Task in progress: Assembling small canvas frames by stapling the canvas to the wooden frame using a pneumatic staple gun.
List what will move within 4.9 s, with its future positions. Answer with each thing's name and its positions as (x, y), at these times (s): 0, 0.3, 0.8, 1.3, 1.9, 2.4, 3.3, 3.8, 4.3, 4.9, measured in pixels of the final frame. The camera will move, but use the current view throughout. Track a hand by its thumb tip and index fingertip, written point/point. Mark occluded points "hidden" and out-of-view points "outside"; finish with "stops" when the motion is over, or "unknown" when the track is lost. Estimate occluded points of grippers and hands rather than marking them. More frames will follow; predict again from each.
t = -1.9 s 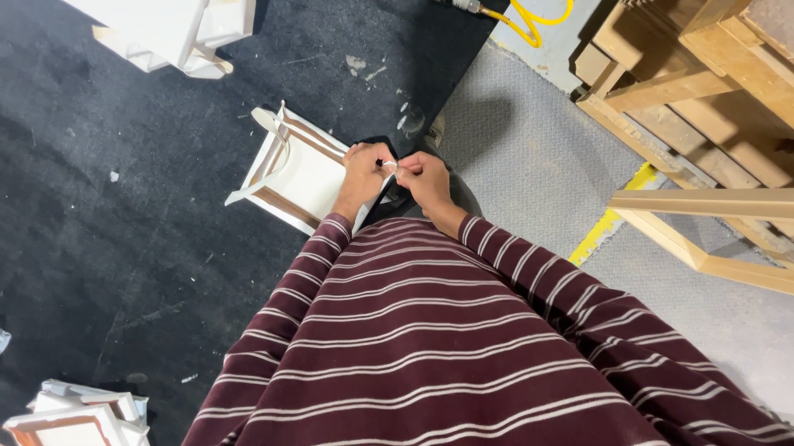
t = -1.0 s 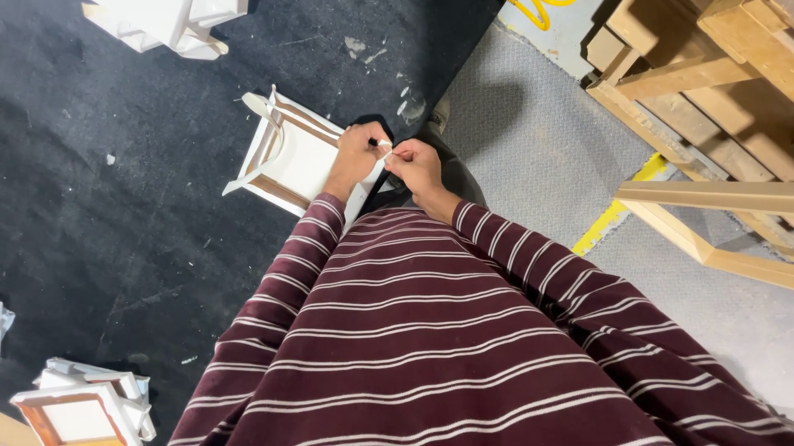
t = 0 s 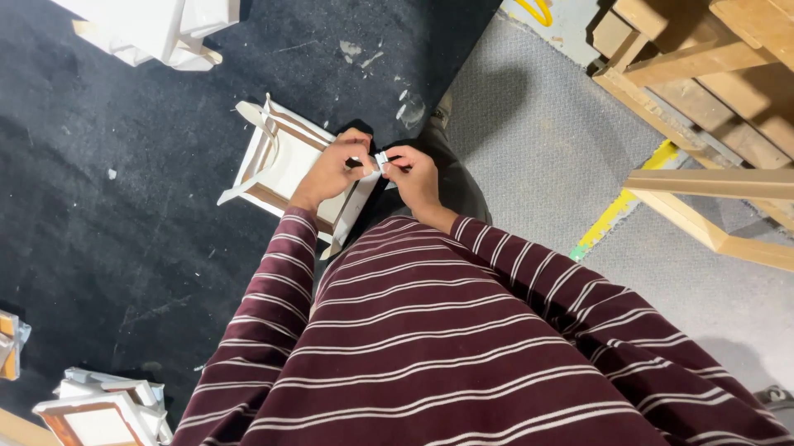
small white canvas on wooden frame: (293, 171) (292, 169) (293, 166) (290, 168) (288, 167) (288, 155) stops
razor blade: (382, 160) (381, 160) (379, 160) (379, 159) (376, 167) (371, 112) (365, 142) (362, 158) (365, 157) (362, 164)
strip of white canvas trim: (263, 131) (262, 129) (262, 125) (260, 126) (257, 126) (246, 126) (245, 126) (241, 124) (240, 130) (239, 142)
left hand: (375, 170)/(369, 171) (374, 172)/(370, 171) (374, 169)/(369, 167) (371, 166)/(368, 166) (370, 143)/(365, 150) (362, 105)/(358, 108) (357, 98)/(352, 102) (345, 97)/(342, 102) (332, 80)/(327, 86) (309, 82)/(309, 81)
right hand: (385, 166)/(385, 153) (384, 168)/(383, 155) (381, 168)/(380, 155) (381, 169)/(380, 159) (378, 169)/(377, 159) (371, 116)/(366, 108) (366, 143)/(363, 137) (363, 160)/(359, 163) (365, 161)/(363, 164) (365, 168)/(361, 169)

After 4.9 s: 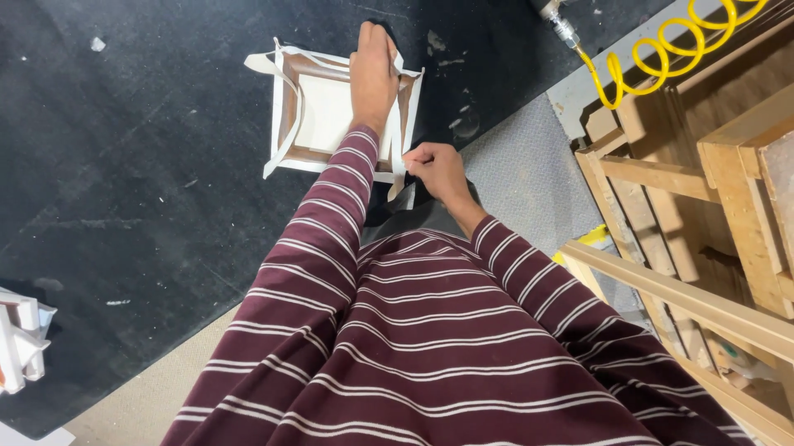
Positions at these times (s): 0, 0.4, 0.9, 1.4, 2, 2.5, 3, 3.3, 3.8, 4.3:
small white canvas on wooden frame: (337, 116) (337, 116) (328, 135) (338, 138) (340, 133) (339, 145) stops
razor blade: (406, 159) (403, 172) (421, 152) (457, 149) (447, 156) (445, 155) (434, 150) stops
strip of white canvas trim: (288, 82) (287, 81) (274, 137) (285, 154) (281, 152) (266, 166) (269, 169) stops
left hand: (386, 56)/(391, 56) (394, 62)/(393, 48) (343, 71)/(345, 56) (420, 153)/(432, 143) (428, 157)/(427, 153) (430, 151)/(427, 148) (432, 146)/(426, 143) stops
right hand: (407, 164)/(403, 163) (404, 170)/(399, 168) (419, 152)/(416, 150) (461, 155)/(457, 144) (450, 161)/(451, 156) (448, 161)/(451, 153) (438, 153)/(439, 147) stops

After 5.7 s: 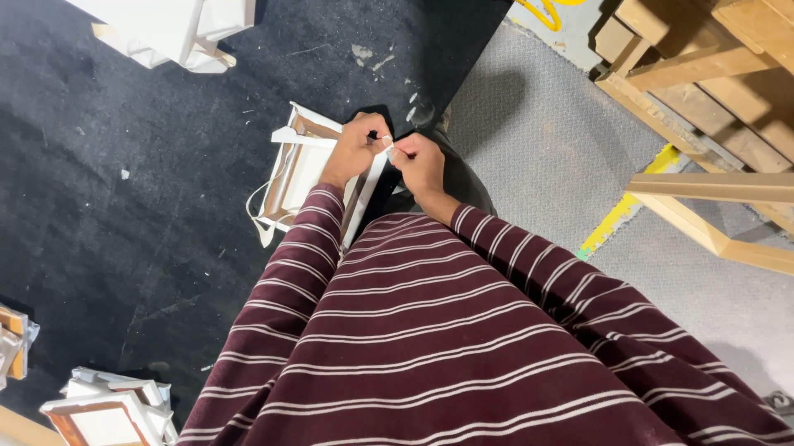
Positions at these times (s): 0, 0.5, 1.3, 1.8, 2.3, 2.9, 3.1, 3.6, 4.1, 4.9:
small white canvas on wooden frame: (313, 176) (312, 176) (309, 174) (312, 179) (309, 176) (304, 175) (301, 175) (300, 179) (300, 175) (300, 165)
razor blade: (393, 147) (391, 152) (391, 147) (383, 146) (378, 151) (369, 152) (371, 152) (377, 153) (375, 149) (375, 138)
strip of white canvas trim: (261, 225) (260, 226) (258, 225) (252, 220) (247, 215) (241, 220) (240, 221) (242, 227) (244, 224) (252, 227)
left hand: (392, 139)/(384, 142) (392, 139)/(385, 141) (381, 138)/(379, 138) (379, 165)/(372, 166) (378, 169)/(372, 169) (366, 163)/(363, 170) (358, 164)/(358, 170) (360, 159)/(361, 166) (361, 149)/(363, 155) (368, 123)/(365, 126)
right hand: (393, 149)/(393, 142) (393, 156)/(392, 153) (396, 150)/(395, 146) (391, 148)/(387, 141) (388, 152)/(381, 146) (376, 151)/(372, 145) (376, 153)/(373, 146) (386, 157)/(381, 146) (383, 150)/(376, 141) (381, 142)/(379, 137)

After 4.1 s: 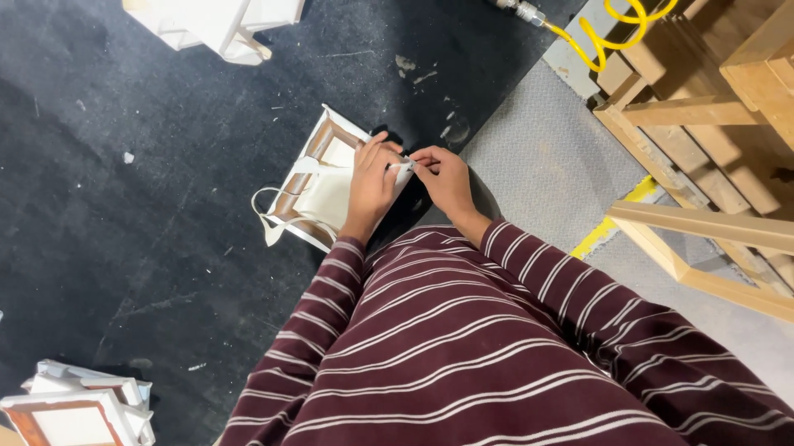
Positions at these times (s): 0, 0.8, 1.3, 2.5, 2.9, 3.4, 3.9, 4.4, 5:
small white canvas on wooden frame: (333, 183) (335, 173) (332, 173) (343, 165) (343, 163) (348, 161) (349, 163) (349, 161) (358, 162)
razor blade: (408, 164) (408, 152) (398, 162) (388, 174) (387, 189) (388, 209) (388, 212) (388, 220) (411, 207)
strip of white canvas trim: (270, 229) (281, 233) (277, 237) (392, 126) (390, 124) (387, 121) (387, 120) (386, 118) (375, 102)
left hand: (400, 164)/(397, 169) (409, 138)/(406, 141) (407, 135)/(404, 138) (394, 101)/(391, 103) (391, 99)/(388, 100) (384, 85)/(383, 85) (383, 86)/(383, 85) (384, 88)/(383, 81) (358, 74)/(371, 79)
right hand: (417, 166)/(411, 156) (415, 157)/(413, 151) (407, 167)/(404, 163) (395, 174)/(390, 173) (392, 188)/(388, 187) (395, 210)/(391, 208) (394, 213)/(391, 211) (394, 219)/(392, 221) (417, 208)/(410, 203)

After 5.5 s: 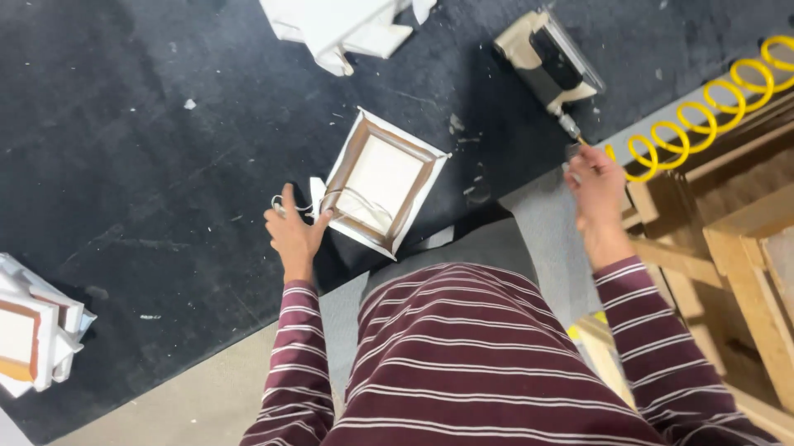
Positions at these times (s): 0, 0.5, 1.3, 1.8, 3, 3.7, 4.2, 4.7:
small white canvas on wooden frame: (383, 182) (383, 182) (383, 182) (383, 182) (383, 182) (368, 195) (383, 209) (429, 159)
razor blade: (573, 151) (626, 6) (641, 9) stops
strip of white canvas trim: (316, 198) (283, 235) outside outside hidden hidden hidden hidden
left hand: (332, 216)/(288, 187) (289, 239)/(291, 241) outside (773, 32)/(776, 2) outside (429, 207)/(402, 210) (406, 237)/(390, 223) (445, 182)/(438, 176)
right hand: (575, 160)/(576, 147) (635, 15)/outside outside/(774, 57) outside (758, 106)/(772, 105) outside (492, 177)/(482, 161) (516, 133)/(518, 133)

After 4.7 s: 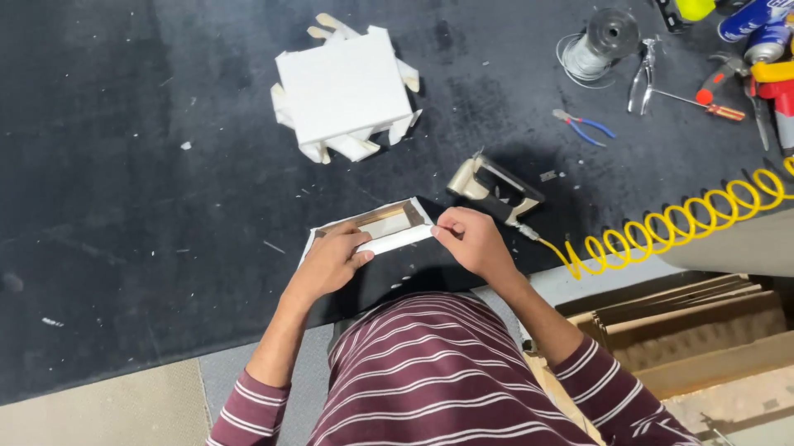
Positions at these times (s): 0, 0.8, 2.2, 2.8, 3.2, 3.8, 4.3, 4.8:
small white canvas on wooden frame: (372, 233) (400, 200) (415, 214) (433, 203) (422, 206) (424, 204) (426, 204) (410, 215)
pneumatic staple gun: (495, 190) (495, 190) (499, 183) (517, 229) (509, 232) (505, 230) stops
left hand: (373, 253)/(373, 248) (427, 215)/(428, 203) (449, 207)/(447, 203) (449, 217)/(449, 209) (447, 218)/(448, 210) (449, 216)/(451, 208) (448, 217)/(450, 209) (430, 223)/(427, 211)
right hand: (438, 231)/(440, 232) (436, 207)/(439, 209) (480, 205)/(485, 179) (530, 201)/(523, 241) (517, 203)/(511, 240) (514, 199)/(509, 240) (512, 201)/(504, 241) (509, 202)/(497, 233)

